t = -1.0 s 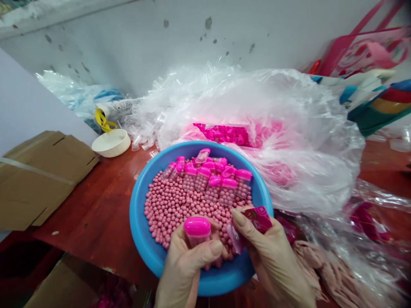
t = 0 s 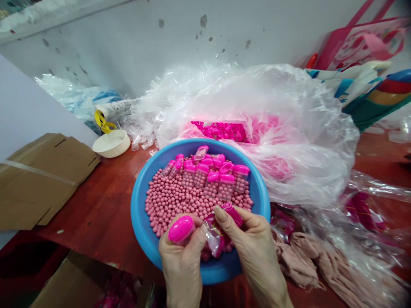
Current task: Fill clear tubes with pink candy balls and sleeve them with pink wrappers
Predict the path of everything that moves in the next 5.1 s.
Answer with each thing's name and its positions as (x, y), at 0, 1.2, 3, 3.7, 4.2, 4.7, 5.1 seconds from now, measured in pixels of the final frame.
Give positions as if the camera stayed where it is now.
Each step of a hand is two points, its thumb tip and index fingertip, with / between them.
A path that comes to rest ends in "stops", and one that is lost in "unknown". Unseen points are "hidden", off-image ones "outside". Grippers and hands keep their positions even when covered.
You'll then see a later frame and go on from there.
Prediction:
clear candy tube with pink cap: (182, 234) (181, 238) hidden (234, 235) (232, 225) (203, 250) (217, 231)
pink printed wrapper sleeve: (222, 224) (219, 229) (218, 219) (214, 222) (190, 212) (186, 207) (187, 203)
left hand: (204, 222)/(200, 226) (203, 223)/(200, 230) (203, 226)/(205, 222) (177, 213)/(190, 212) (189, 207)/(187, 211) (184, 201)/(183, 204) (188, 206)/(182, 208)
right hand: (215, 208)/(221, 228) (227, 207)/(231, 213) unknown

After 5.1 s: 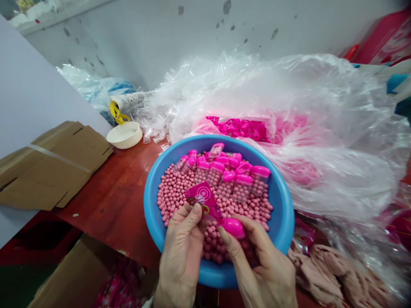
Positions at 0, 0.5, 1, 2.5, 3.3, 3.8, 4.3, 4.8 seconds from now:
clear candy tube with pink cap: (234, 234) (236, 218) (250, 222) (244, 237) (224, 209) (239, 225) (228, 238) (225, 233)
pink printed wrapper sleeve: (204, 202) (200, 200) (200, 201) (208, 219) (203, 212) stops
left hand: (205, 205)/(197, 206) (199, 197)/(196, 197) (200, 198)/(195, 196) (202, 203)/(201, 208) (191, 201)/(190, 198) (188, 196)/(190, 197) (190, 199)/(190, 199) (206, 203)/(207, 206)
right hand: (226, 231)/(229, 219) (229, 210)/(228, 209) (246, 212)/(252, 226) (252, 220)/(242, 221) (230, 209)/(229, 213) (240, 230)/(233, 217) (234, 240)/(225, 228) (234, 238)/(231, 220)

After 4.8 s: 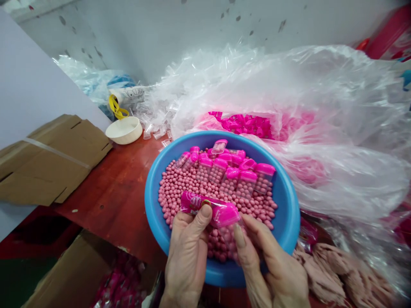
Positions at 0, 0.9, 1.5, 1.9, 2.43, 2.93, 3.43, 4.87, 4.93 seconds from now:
clear candy tube with pink cap: (229, 231) (224, 232) (220, 233) (219, 240) (221, 237) (220, 242) (221, 247) stops
pink printed wrapper sleeve: (204, 208) (202, 203) (196, 204) (195, 207) (201, 203) (200, 207) (203, 212) (203, 211) (206, 206)
left hand: (210, 201)/(210, 203) (209, 206)/(213, 207) (209, 210)/(222, 211) (203, 206)/(231, 211) (204, 210)/(222, 208) (202, 213)/(230, 218) (204, 213)/(231, 228) (214, 226)/(236, 233) (214, 221)/(235, 225)
right hand: (239, 237)/(235, 218) (226, 238)/(229, 220) (220, 242)/(225, 213) (223, 241)/(217, 219) (223, 243)/(224, 211) (224, 251)/(223, 217) (221, 250)/(214, 216) unknown

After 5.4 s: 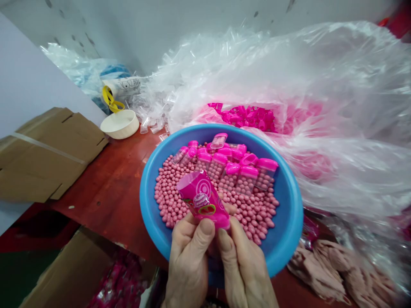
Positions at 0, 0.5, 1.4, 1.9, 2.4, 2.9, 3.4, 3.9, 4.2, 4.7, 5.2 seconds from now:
clear candy tube with pink cap: (219, 231) (216, 235) (220, 245) (222, 232) (230, 230) (231, 230) (221, 224) (228, 223) (227, 223) (228, 225) (220, 218)
pink printed wrapper sleeve: (202, 199) (197, 204) (203, 213) (209, 198) (220, 194) (226, 193) (224, 193) (262, 195) (261, 207) (268, 205) (232, 190)
right hand: (222, 236)/(214, 205) (219, 236)/(203, 218) (225, 253)/(219, 223) (226, 234)/(213, 225) (233, 224)/(213, 225) (246, 218)/(238, 204) (227, 214)/(226, 209) (245, 203)/(241, 206) (224, 213)/(229, 216) (238, 202)/(240, 201) (232, 212)/(226, 200)

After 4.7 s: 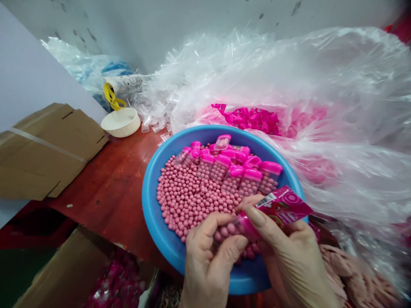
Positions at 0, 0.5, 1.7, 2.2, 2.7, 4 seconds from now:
clear candy tube with pink cap: (234, 229) (226, 222) (218, 220) (219, 218) (220, 216) (215, 214)
pink printed wrapper sleeve: (276, 210) (238, 193) (228, 191) (230, 190) (232, 189) (217, 186)
left hand: (242, 233)/(237, 223) (225, 216)/(220, 204) (223, 213)/(216, 203) (230, 220)/(217, 202) (225, 215)/(215, 202) (220, 210)/(213, 205)
right hand: (245, 206)/(246, 205) (239, 217)/(231, 203) (240, 204)/(240, 207) (245, 201)/(241, 212) (247, 204)/(238, 204) (235, 220)/(230, 203)

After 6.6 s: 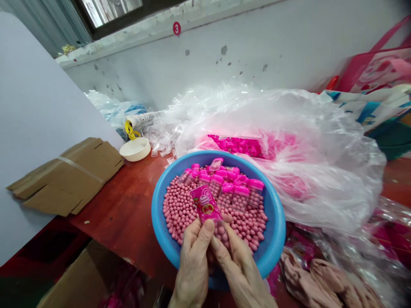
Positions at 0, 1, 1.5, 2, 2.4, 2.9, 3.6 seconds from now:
pink printed wrapper sleeve: (205, 204) (205, 205) (206, 209) (203, 206) (207, 204) (215, 200) (214, 201)
left hand: (211, 217)/(222, 216) (216, 222)/(227, 221) (210, 224)/(218, 227) (211, 220)/(213, 219) (208, 216)/(210, 220) (209, 227)/(211, 218) (205, 220)/(215, 231)
right hand: (217, 240)/(216, 219) (216, 235)/(209, 224) (213, 238)/(207, 232) (216, 239)/(221, 213) (216, 236)/(215, 224) (222, 233)/(221, 224) (221, 232)/(219, 224)

